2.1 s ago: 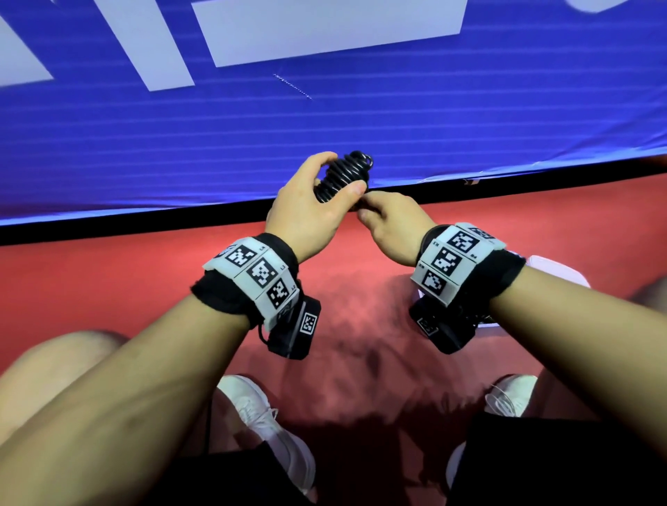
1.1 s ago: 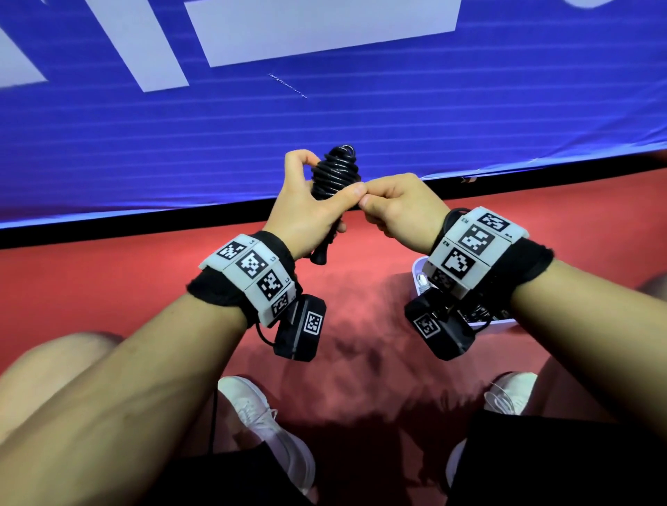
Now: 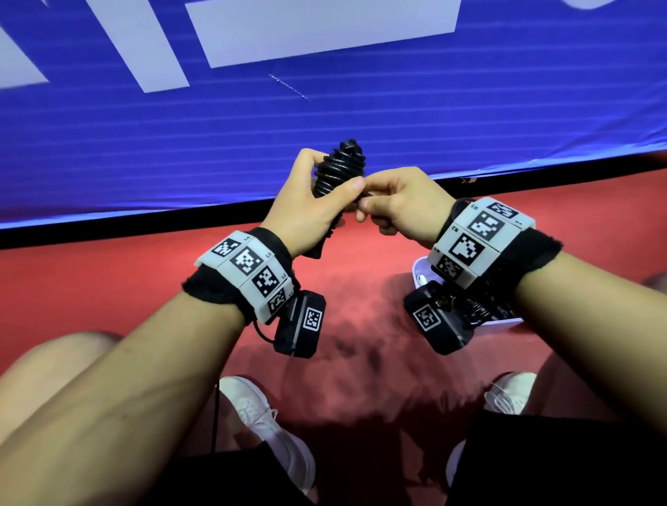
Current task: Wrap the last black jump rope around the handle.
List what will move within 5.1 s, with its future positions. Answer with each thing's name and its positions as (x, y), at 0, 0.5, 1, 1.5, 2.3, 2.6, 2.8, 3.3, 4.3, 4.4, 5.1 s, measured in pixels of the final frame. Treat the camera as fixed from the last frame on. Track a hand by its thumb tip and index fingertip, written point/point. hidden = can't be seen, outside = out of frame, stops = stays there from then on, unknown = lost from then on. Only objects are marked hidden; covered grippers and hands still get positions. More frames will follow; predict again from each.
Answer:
black jump rope: (336, 188) (347, 194) (340, 197) (341, 197) (342, 195) (343, 195) (342, 196) (345, 199) stops
left hand: (361, 179)/(340, 170) (346, 172)/(346, 151) (366, 188)/(347, 171) (355, 179)/(323, 140) (339, 180)/(336, 168) (336, 178)/(333, 175) (339, 180)/(335, 177) (368, 192)/(346, 180) (366, 202)/(353, 177) (365, 200)/(350, 174) (365, 196)/(354, 174)
right hand: (366, 206)/(354, 212) (365, 189)/(379, 215) (373, 206)/(357, 224) (368, 181)/(370, 209) (369, 201)/(351, 200) (351, 203)/(366, 207) (359, 202)/(363, 204) (358, 199)/(368, 196) (365, 197)/(373, 198) (368, 195)/(372, 196) (371, 190)/(377, 194)

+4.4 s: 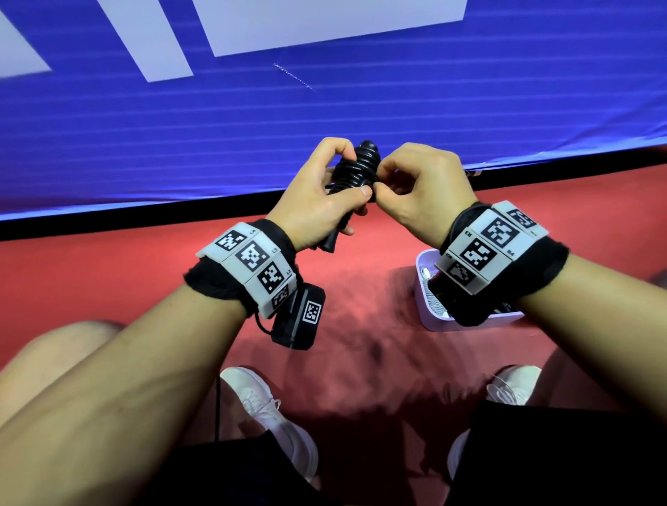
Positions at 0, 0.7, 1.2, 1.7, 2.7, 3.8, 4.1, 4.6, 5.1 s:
left hand: (372, 189)/(357, 163) (373, 185)/(361, 163) (369, 188)/(362, 163) (370, 200)/(359, 157) (365, 200)/(350, 163) (376, 181)/(375, 168) (368, 170)/(367, 164) (367, 159)/(361, 153) (364, 183)/(363, 156)
right hand: (375, 185)/(378, 186) (378, 180)/(384, 183) (376, 174)/(374, 178) (372, 172)/(366, 169) (373, 182)/(365, 182) (376, 189)/(381, 183) (358, 196)/(374, 173) (365, 186)/(368, 164) (363, 188)/(366, 168)

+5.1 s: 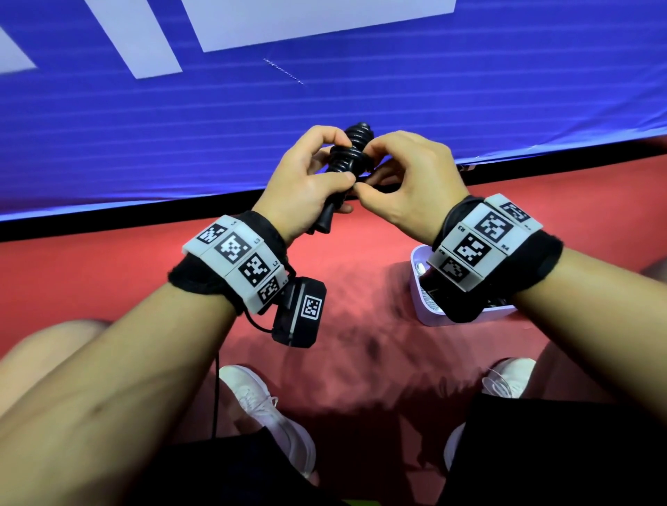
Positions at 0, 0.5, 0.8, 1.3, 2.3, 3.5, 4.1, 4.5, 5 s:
black jump rope: (344, 170) (345, 168) (345, 167) (351, 164) (350, 188) (347, 177) (348, 168) (348, 177) (348, 178)
left hand: (353, 177)/(352, 151) (358, 174)/(353, 152) (356, 173)/(350, 157) (364, 165)/(352, 157) (354, 179)/(358, 153) (359, 170)/(361, 148) (359, 158)/(360, 137) (360, 157)/(340, 138) (360, 159)/(353, 129)
right hand: (353, 182)/(356, 162) (355, 177)/(369, 164) (358, 176)/(368, 170) (362, 170)/(377, 173) (369, 174)/(365, 178) (366, 180)/(361, 189) (379, 161)/(370, 163) (375, 171)/(361, 176) (379, 169)/(368, 179)

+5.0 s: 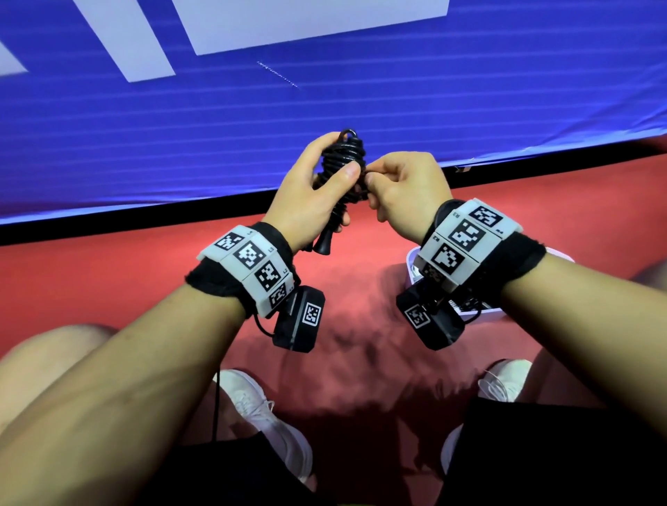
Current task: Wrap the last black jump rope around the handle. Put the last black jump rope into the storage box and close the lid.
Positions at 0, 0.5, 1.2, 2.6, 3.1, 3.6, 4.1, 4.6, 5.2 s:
black jump rope: (341, 183) (359, 181) (421, 189) (434, 287) (432, 293) (473, 275) (439, 273) (439, 273) hidden
pale lavender box lid: (558, 256) (558, 256) (558, 256) (558, 256) (558, 256) (558, 256) (585, 266) (576, 269) (512, 250)
left hand: (353, 164)/(345, 134) (377, 162)/(365, 137) (446, 176)/(427, 148) (439, 282)/(429, 257) (436, 287)/(426, 263) (479, 265)/(466, 260) (537, 272)/(534, 257) (535, 277)/(531, 273) (458, 251)/(466, 238)
right hand: (372, 174)/(361, 183) (384, 178)/(370, 172) (459, 176)/(441, 176) (439, 291)/(448, 275) (441, 296)/(436, 285) (501, 267)/(491, 267) (556, 288)/(552, 288) (555, 297)/(552, 303) (518, 276)/(523, 267)

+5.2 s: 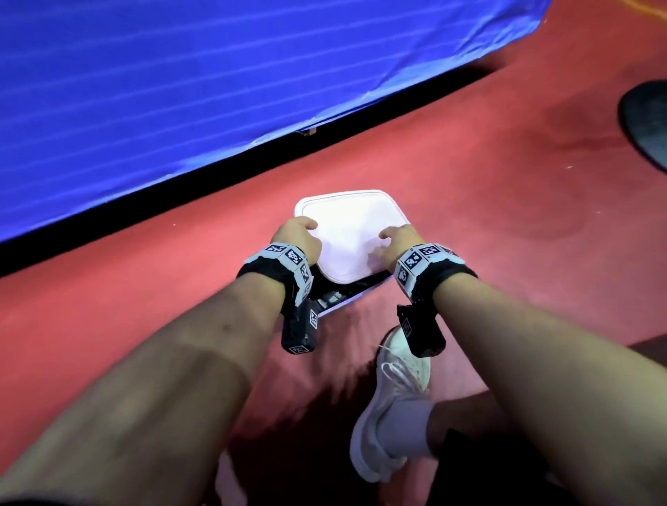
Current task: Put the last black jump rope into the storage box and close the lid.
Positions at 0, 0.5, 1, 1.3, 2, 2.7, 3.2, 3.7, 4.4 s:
pale lavender box lid: (352, 234) (328, 255) (326, 256) (330, 260) stops
left hand: (308, 242)/(315, 222) (293, 289)/(276, 257) (304, 293)/(271, 255) (315, 308)/(276, 259) (320, 314)/(279, 257) (323, 314)/(288, 252) (330, 313)/(295, 251) (329, 313)/(295, 252) (317, 317)/(296, 255)
right hand: (376, 251)/(381, 236) (339, 261)/(349, 241) (351, 256)/(376, 226) (352, 260)/(375, 235) (354, 260)/(378, 231) (331, 262)/(353, 225) (331, 266)/(356, 228) (334, 266)/(357, 231) (331, 286)/(349, 237)

